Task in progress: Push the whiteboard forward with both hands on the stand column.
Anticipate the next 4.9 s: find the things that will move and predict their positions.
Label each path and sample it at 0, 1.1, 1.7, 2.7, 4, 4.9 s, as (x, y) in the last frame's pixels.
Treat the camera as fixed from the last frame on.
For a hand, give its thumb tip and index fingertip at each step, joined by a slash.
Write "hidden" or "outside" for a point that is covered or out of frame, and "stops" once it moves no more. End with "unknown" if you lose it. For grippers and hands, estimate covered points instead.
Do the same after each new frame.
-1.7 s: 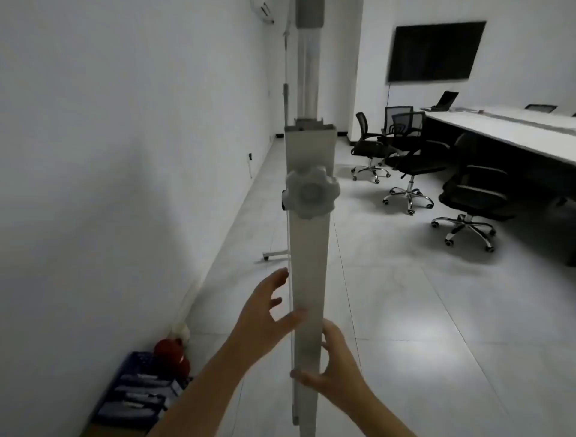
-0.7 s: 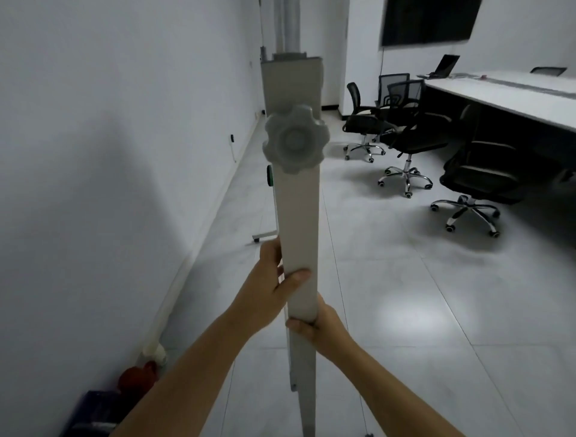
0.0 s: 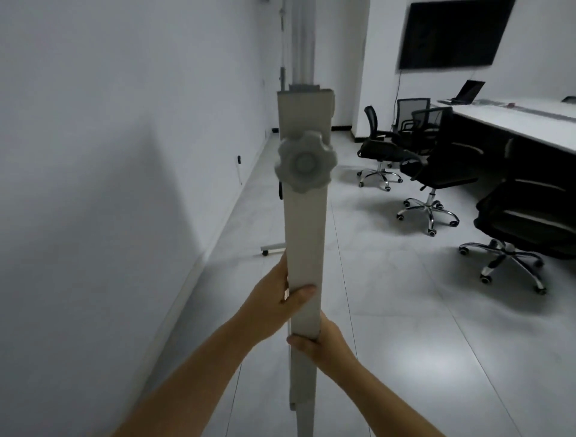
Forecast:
white rolling whiteboard on stand: (301, 207) (290, 124) (289, 117) (273, 105) (267, 95) (241, 96)
left hand: (315, 282)/(309, 254) (297, 155)/(291, 146) (297, 147)/(291, 140) (290, 139)/(287, 136) (279, 117)/(278, 119) (249, 125)/(247, 125)
right hand: (284, 337)/(293, 317) (282, 188)/(286, 184) (283, 181)/(287, 175) (279, 162)/(284, 166) (275, 141)/(279, 141) (240, 143)/(244, 139)

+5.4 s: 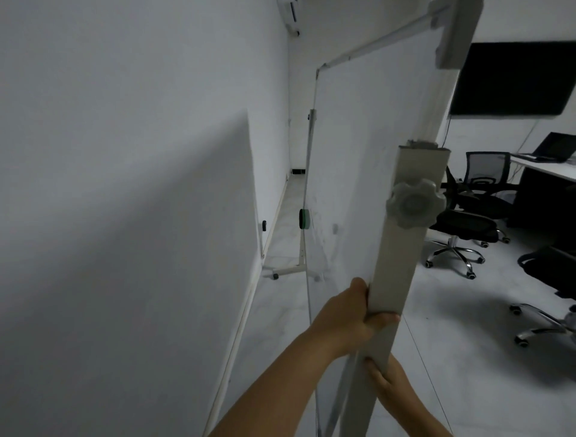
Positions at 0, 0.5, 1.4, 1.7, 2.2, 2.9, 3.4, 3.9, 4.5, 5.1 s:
white rolling whiteboard on stand: (353, 212) (322, 191) (305, 159) (299, 151) (300, 142) (306, 132) (316, 127) (323, 123) (334, 121) (341, 120)
left hand: (397, 311)/(374, 292) (340, 259)/(330, 249) (320, 197)/(317, 193) (314, 186)/(311, 182) (312, 169)/(311, 166) (318, 152)/(316, 151) (323, 143)/(321, 142) (331, 132)/(329, 137) (341, 131)/(338, 134) (349, 130)/(347, 131)
right hand: (357, 363)/(356, 339) (321, 299)/(321, 289) (307, 223)/(310, 227) (297, 209)/(304, 212) (303, 188)/(304, 190) (309, 161)/(312, 170) (317, 151)/(318, 160) (325, 143)/(325, 151) (337, 139)/(336, 146) (341, 145)/(346, 143)

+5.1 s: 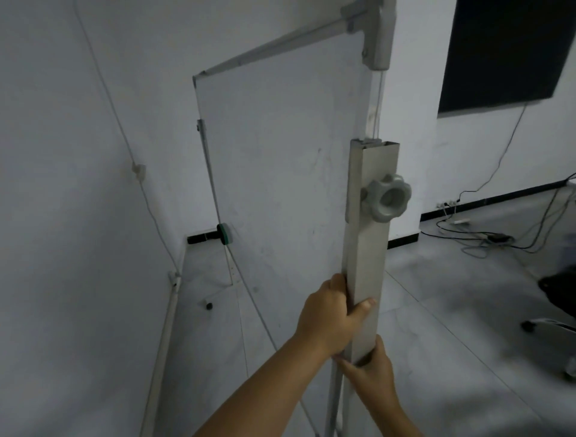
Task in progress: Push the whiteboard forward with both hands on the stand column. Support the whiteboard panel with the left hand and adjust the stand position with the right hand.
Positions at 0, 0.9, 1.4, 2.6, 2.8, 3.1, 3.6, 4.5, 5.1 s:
white rolling whiteboard on stand: (290, 212) (319, 166) (328, 148) (325, 138) (314, 138) (302, 137) (296, 140) (279, 141) (278, 141)
left hand: (373, 294)/(349, 280) (393, 206)/(382, 213) (386, 207)/(373, 185) (377, 169)/(373, 147) (367, 166)/(362, 146) (351, 163)/(344, 145) (338, 154)/(330, 141) (322, 150)/(314, 144) (320, 153)/(313, 146)
right hand: (330, 359)/(353, 336) (378, 254)/(383, 240) (392, 209)/(399, 198) (382, 164)/(384, 157) (373, 161)/(372, 160) (360, 158)/(362, 155) (347, 154)/(348, 150) (329, 152)/(331, 150) (333, 152)/(334, 147)

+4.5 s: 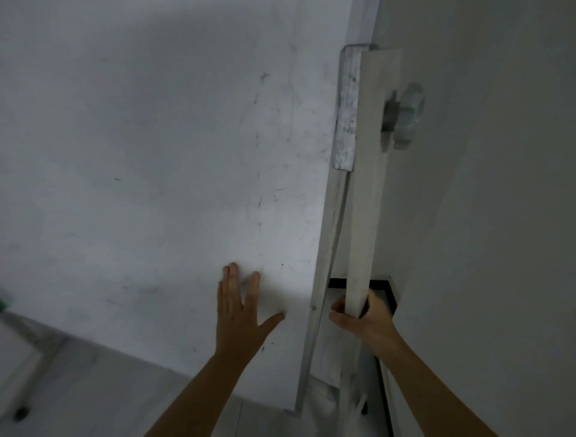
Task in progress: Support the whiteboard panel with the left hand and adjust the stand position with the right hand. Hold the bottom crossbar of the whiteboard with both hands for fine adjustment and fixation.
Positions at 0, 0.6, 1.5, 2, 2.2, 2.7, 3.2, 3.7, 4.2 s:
white rolling whiteboard on stand: (171, 180) (160, 186) (211, 192) (219, 230) (237, 253) (238, 302) (246, 308) (255, 311) (243, 309)
left hand: (286, 306)/(256, 261) (263, 334)/(232, 290) (223, 351)/(227, 314) (178, 380)/(178, 359) (171, 381)/(164, 370) (176, 381)/(161, 373) (199, 394)/(183, 387) (208, 392)/(193, 387) (195, 389)/(177, 386)
right hand: (327, 317)/(338, 306) (347, 325)/(354, 316) (360, 332)/(367, 317) (314, 402)/(335, 406) (256, 421)/(260, 428) (262, 411)/(260, 396) (285, 426)/(278, 411) (296, 425)/(290, 410) (280, 421)/(277, 412)

